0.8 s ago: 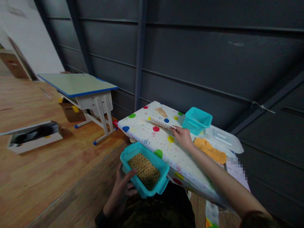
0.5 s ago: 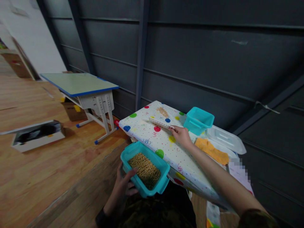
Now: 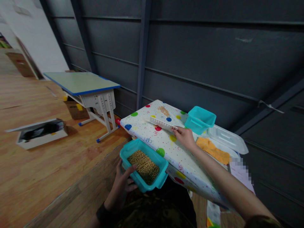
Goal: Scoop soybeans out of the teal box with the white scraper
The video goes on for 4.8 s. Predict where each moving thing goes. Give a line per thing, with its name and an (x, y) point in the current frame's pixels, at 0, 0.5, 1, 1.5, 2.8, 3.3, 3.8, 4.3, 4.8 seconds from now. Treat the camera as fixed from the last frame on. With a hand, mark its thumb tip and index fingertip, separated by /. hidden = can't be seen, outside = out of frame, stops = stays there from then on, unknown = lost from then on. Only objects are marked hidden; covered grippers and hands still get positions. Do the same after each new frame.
white scraper: (162, 124) (161, 127) (160, 136) (160, 145) (164, 124) (164, 125) (162, 127) (161, 129) (160, 139)
right hand: (172, 129)/(169, 130) (173, 133)/(168, 134) (172, 141)/(167, 141) (174, 150)/(167, 150) (173, 130)/(170, 130) (174, 130)/(170, 130) (172, 132)/(170, 133) (171, 134)/(169, 137) (172, 145)/(171, 152)

